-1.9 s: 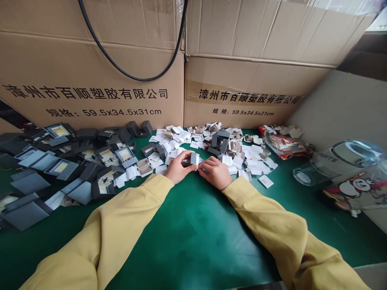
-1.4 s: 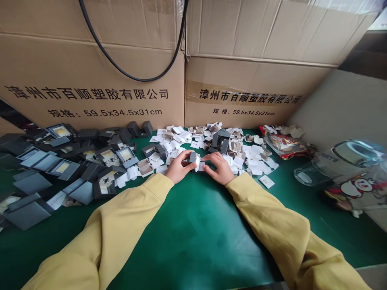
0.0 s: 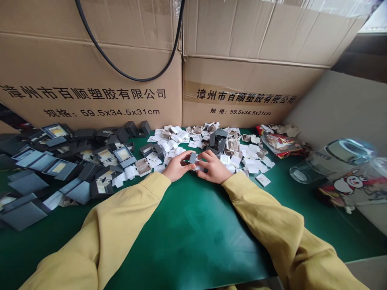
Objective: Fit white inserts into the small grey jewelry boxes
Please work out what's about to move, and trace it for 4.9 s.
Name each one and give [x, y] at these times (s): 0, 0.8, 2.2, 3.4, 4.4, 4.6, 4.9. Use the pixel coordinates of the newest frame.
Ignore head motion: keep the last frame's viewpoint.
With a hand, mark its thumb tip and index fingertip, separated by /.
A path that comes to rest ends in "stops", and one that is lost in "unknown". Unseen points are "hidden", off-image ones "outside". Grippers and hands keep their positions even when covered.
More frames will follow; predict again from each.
right hand: [198, 172]/[195, 167] [197, 174]/[196, 174] [199, 178]/[193, 174] [197, 172]/[199, 173] [198, 178]/[196, 176] [199, 181]/[196, 177] [206, 164]/[201, 162]

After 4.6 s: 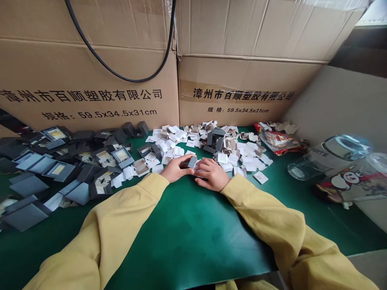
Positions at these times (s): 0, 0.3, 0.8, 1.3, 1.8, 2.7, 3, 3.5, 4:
small grey jewelry box: [192, 164] [194, 165] [195, 167] [195, 161] [198, 163] [199, 165] [200, 166] [196, 165] [195, 165]
left hand: [194, 171]/[195, 156] [192, 170]/[196, 155] [188, 167]/[198, 152] [196, 164]/[197, 161] [197, 165]/[197, 161] [196, 163]/[194, 170] [198, 167]/[197, 166] [197, 165]/[195, 162] [196, 164]/[195, 162]
right hand: [196, 181]/[193, 176] [202, 163]/[198, 162] [198, 167]/[199, 168] [199, 161]/[200, 163] [199, 164]/[202, 166] [200, 163]/[205, 164] [202, 162]/[203, 162] [199, 164]/[200, 164] [199, 164]/[202, 166]

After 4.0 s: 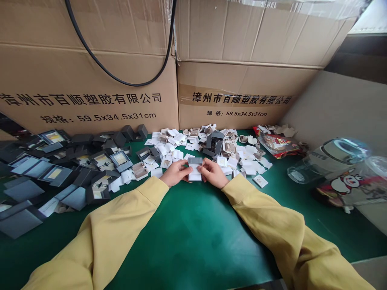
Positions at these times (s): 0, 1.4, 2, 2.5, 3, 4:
small grey jewelry box: [195, 168] [198, 167] [201, 167] [205, 168] [204, 165] [210, 145]
left hand: [196, 168]/[195, 165] [193, 167]/[194, 166] [194, 174]/[194, 166] [194, 175]/[199, 160] [193, 174]/[197, 158] [215, 147]/[215, 136]
right hand: [198, 168]/[202, 170] [202, 163]/[207, 167] [196, 171]/[202, 170] [201, 170]/[207, 173] [200, 169]/[202, 163] [236, 163]/[234, 153]

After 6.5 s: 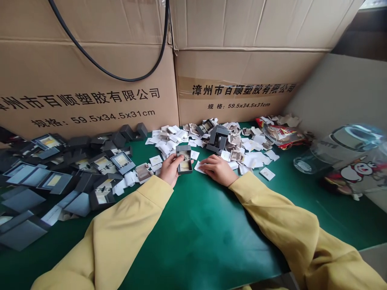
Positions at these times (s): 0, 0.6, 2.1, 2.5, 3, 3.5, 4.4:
small grey jewelry box: [184, 160] [195, 164] [201, 170] stops
flat white liner card: [200, 167] [205, 160] hidden [199, 169] hidden hidden hidden
left hand: [185, 156]/[185, 152] [188, 158]/[197, 157] [200, 169]/[201, 162] stops
right hand: [204, 170]/[199, 169] [211, 164]/[209, 163] [203, 170]/[203, 172] [202, 173]/[200, 167] stops

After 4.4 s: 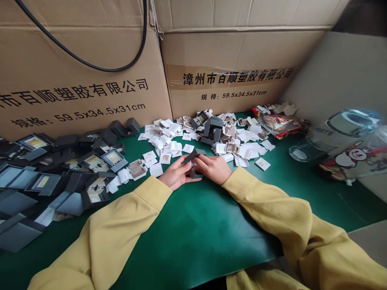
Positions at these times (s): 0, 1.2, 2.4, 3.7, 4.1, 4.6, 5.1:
small grey jewelry box: [193, 164] [193, 164] [182, 152] [180, 153] [181, 154] [183, 154] [186, 155]
flat white liner card: hidden [194, 163] [182, 152] [179, 155] [180, 154] [182, 154] [185, 155]
white square lid insert: hidden hidden hidden [196, 153] [197, 146] [190, 148] [187, 151]
left hand: [192, 164]/[194, 156] [192, 164]/[194, 153] [178, 153]/[180, 144] [173, 152]/[181, 148] [174, 151]/[180, 146] [178, 151]/[181, 147] [182, 154]/[183, 146]
right hand: [196, 166]/[194, 161] [195, 167]/[195, 162] [200, 160]/[195, 155] [195, 155]/[193, 150] [197, 146]/[196, 144] [196, 149]/[195, 150] [194, 152]/[191, 152]

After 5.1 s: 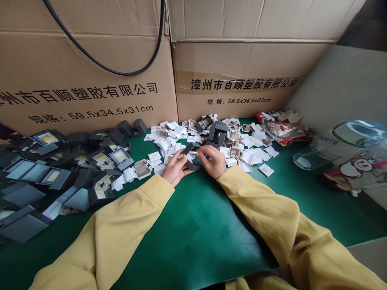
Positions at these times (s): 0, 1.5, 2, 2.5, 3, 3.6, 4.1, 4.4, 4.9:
small grey jewelry box: [191, 157] [196, 160] [178, 152] [181, 152] [183, 154] [184, 156] [188, 159] stops
flat white liner card: [190, 157] [195, 161] [177, 153] [180, 154] [183, 155] [183, 156] [187, 158] stops
white square lid insert: [192, 153] hidden [178, 145] [181, 145] [184, 147] [185, 149] [190, 151] [188, 149] [192, 150]
folded white insert: hidden hidden hidden hidden [233, 160] [212, 157] [204, 162] [198, 160] [197, 161]
left hand: [188, 156]/[189, 148] [192, 160]/[192, 153] [170, 150]/[175, 149] [174, 150]/[180, 149] [177, 151]/[180, 152] [177, 152]/[187, 152] [181, 153]/[190, 152] stops
right hand: [199, 154]/[196, 155] [200, 152]/[202, 148] [193, 159]/[191, 161] [211, 161]/[210, 161] [231, 160]/[232, 159] [216, 167]/[220, 151] [208, 170]/[208, 154] [199, 168]/[198, 154] [199, 171]/[199, 154]

